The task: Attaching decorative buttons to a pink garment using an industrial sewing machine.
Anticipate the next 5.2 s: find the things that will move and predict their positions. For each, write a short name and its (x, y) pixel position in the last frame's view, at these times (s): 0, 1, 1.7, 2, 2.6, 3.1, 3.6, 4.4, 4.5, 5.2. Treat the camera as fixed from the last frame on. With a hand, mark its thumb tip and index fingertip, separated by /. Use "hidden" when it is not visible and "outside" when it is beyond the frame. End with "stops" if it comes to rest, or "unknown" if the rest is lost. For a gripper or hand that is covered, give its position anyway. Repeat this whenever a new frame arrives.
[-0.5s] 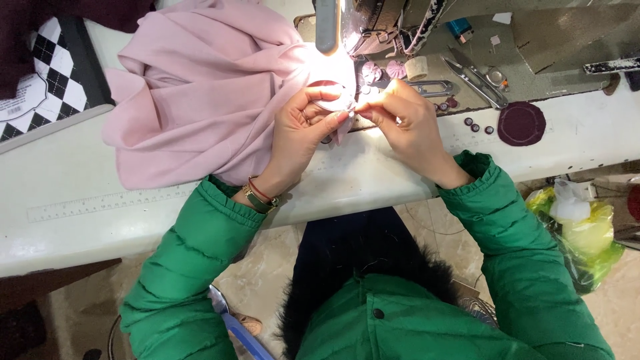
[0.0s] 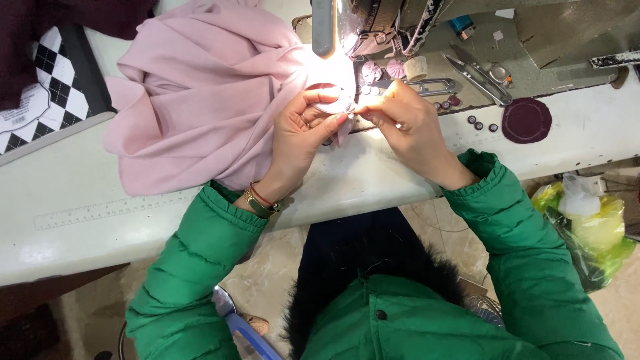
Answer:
needle with pink thread: (354, 112) (355, 111) (355, 110) (355, 111) (354, 107) (347, 110) (345, 123) stops
left hand: (345, 115)/(335, 93) (345, 116)/(334, 97) (346, 117)/(335, 98) (345, 117)/(336, 99) (347, 116)/(334, 95) (348, 117)/(335, 98) (343, 113)/(330, 95) (343, 116)/(330, 98) (344, 116)/(330, 99) (340, 112)/(321, 98)
right hand: (367, 112)/(363, 114) (361, 112)/(364, 111) (361, 112)/(363, 111) (361, 113)/(366, 113) (361, 110)/(364, 106) (351, 118)/(346, 114) (343, 137)/(337, 133) (349, 150)/(343, 148) (356, 139)/(354, 133) (345, 128)/(356, 109)

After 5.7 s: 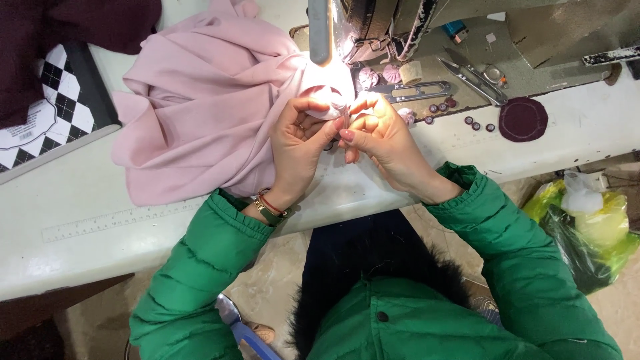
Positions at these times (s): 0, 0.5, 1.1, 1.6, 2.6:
right hand: (342, 132)/(351, 112) (348, 125)/(361, 107) (354, 132)/(368, 109) (349, 127)/(352, 104) (355, 122)/(365, 110)

